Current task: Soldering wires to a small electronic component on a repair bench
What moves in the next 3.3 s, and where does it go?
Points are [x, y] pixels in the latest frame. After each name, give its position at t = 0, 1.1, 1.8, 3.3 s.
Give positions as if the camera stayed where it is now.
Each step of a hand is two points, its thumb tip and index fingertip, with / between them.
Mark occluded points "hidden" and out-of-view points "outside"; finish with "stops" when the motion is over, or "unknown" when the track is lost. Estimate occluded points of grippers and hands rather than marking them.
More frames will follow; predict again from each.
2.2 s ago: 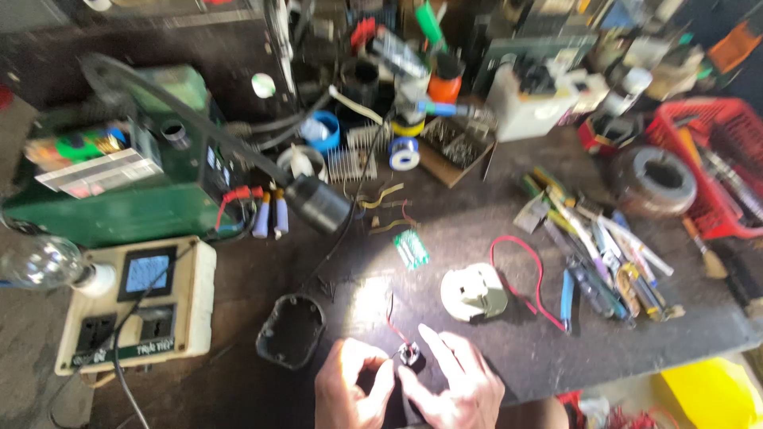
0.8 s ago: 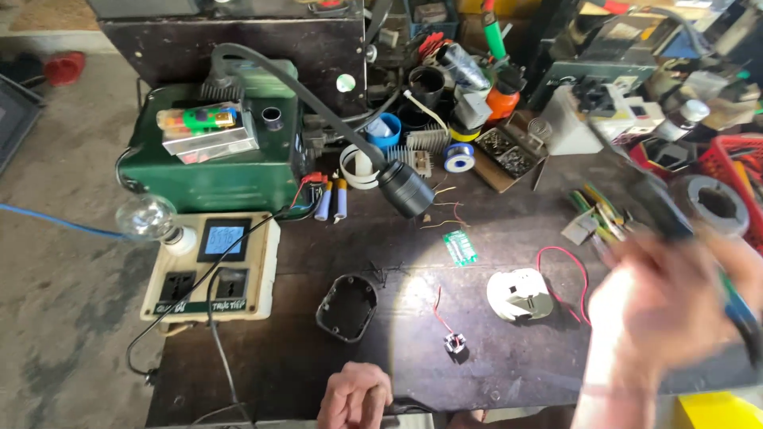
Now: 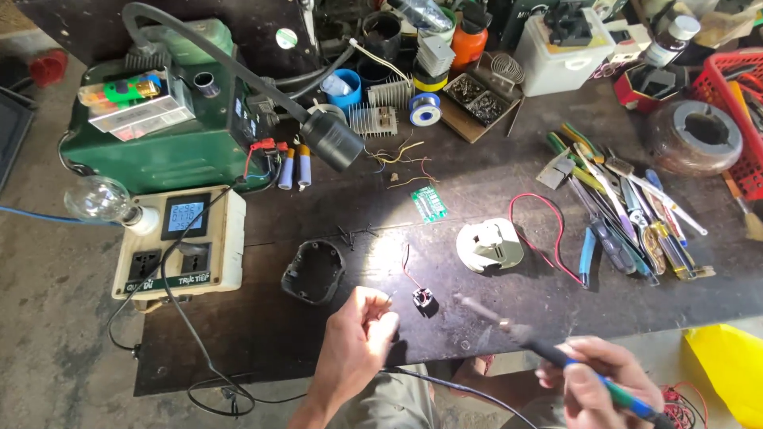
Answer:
blue and green soldering iron: [558, 356] [508, 354] [508, 358] [458, 350]
left hand: [392, 318]/[389, 313] [395, 312]/[399, 303] [399, 308]/[400, 309] [423, 304]/[416, 297]
right hand: [576, 367]/[575, 347] [518, 341]/[527, 347] [519, 343]/[521, 350] [475, 359]/[461, 351]

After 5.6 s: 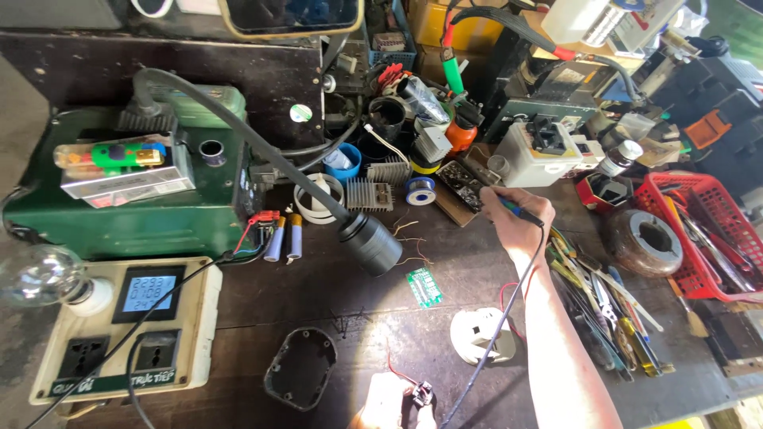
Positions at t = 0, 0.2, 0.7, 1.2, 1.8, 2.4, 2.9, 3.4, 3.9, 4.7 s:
blue and green soldering iron: [505, 204] [502, 203] [512, 201] [556, 259] outside outside outside outside outside outside
right hand: [485, 189]/[486, 191] [483, 193]/[482, 192] [492, 181]/[491, 199] [541, 249]/[538, 240] outside outside outside outside outside outside

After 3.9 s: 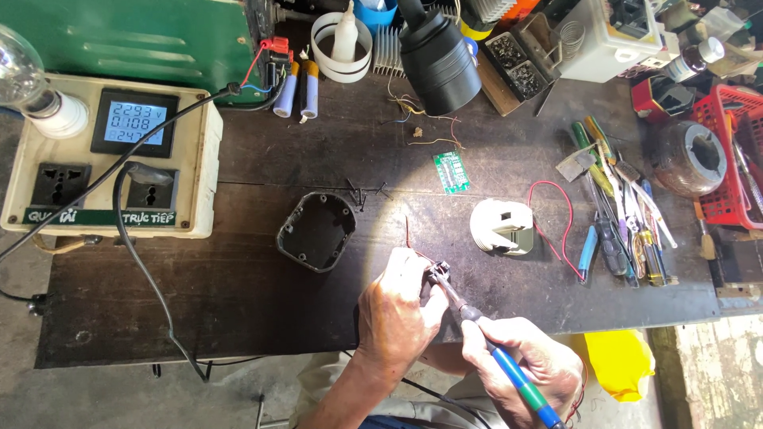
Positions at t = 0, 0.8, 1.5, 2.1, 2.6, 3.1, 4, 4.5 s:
right hand: [459, 340]/[473, 336] [464, 332]/[477, 329] [466, 335]/[477, 331] [505, 324]/[479, 323] [500, 325]/[474, 325] [483, 351]/[490, 315] [496, 327]/[467, 328] [492, 323]/[495, 321]

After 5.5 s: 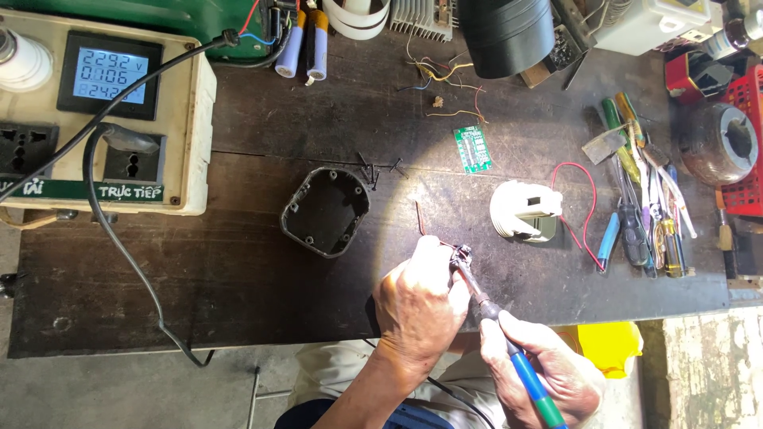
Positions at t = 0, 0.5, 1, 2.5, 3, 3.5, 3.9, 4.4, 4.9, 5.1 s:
blue and green soldering iron: [508, 341] [508, 342] [513, 337] [536, 338] [532, 333] [526, 329] [530, 331] [520, 330] [526, 331] [529, 330]
left hand: [452, 269]/[451, 265] [454, 268]/[455, 265] [462, 276]/[448, 261] [453, 275]/[452, 282] [451, 276]/[447, 282] [446, 275]/[448, 273] stops
right hand: [511, 319]/[483, 320] [518, 314]/[490, 315] [501, 319]/[501, 317] [531, 318]/[511, 327] [513, 346]/[514, 323] [504, 332]/[515, 314] [500, 329]/[518, 314] [510, 338]/[506, 316] [495, 333]/[513, 315] [494, 330]/[516, 313]

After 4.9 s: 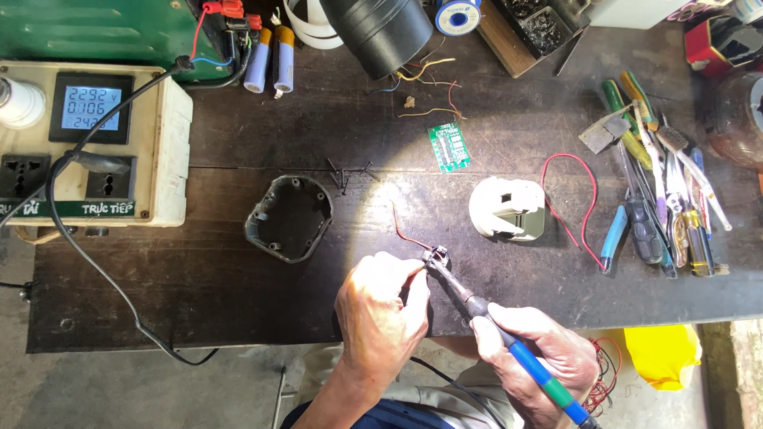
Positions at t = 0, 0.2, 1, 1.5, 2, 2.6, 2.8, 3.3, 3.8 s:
right hand: [471, 335]/[488, 317] [469, 332]/[491, 315] [478, 325]/[494, 315] [473, 328]/[490, 316] [475, 332]/[494, 313] [478, 333]/[494, 306] [499, 309]/[501, 294] [498, 304]/[476, 312] [492, 307]/[473, 316]

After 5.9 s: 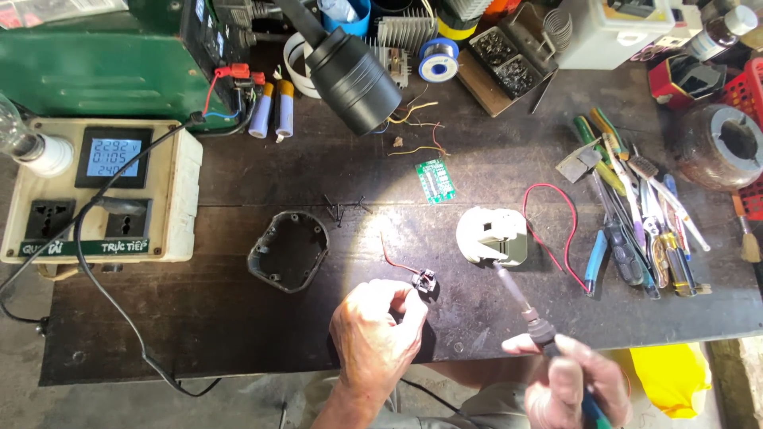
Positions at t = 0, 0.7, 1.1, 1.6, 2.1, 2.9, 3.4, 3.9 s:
blue and green soldering iron: [551, 347] [466, 297] [447, 291] [448, 294] [490, 322] [453, 304] [450, 288] [484, 310]
short thin black wire: [412, 287] hidden hidden hidden hidden hidden hidden [405, 308]
left hand: [409, 298]/[408, 307] [408, 297]/[402, 307] [415, 298]/[403, 309] [405, 299]/[394, 312] [401, 299]/[398, 312] [400, 293]/[394, 308] [402, 280]/[403, 287] [407, 225]/[409, 216]
right hand: [565, 356]/[561, 343] [426, 313]/[454, 286] [421, 302]/[437, 270] [421, 302]/[435, 274] [476, 327]/[473, 301] [426, 313]/[432, 290] [422, 296]/[433, 272] [453, 314]/[471, 303]

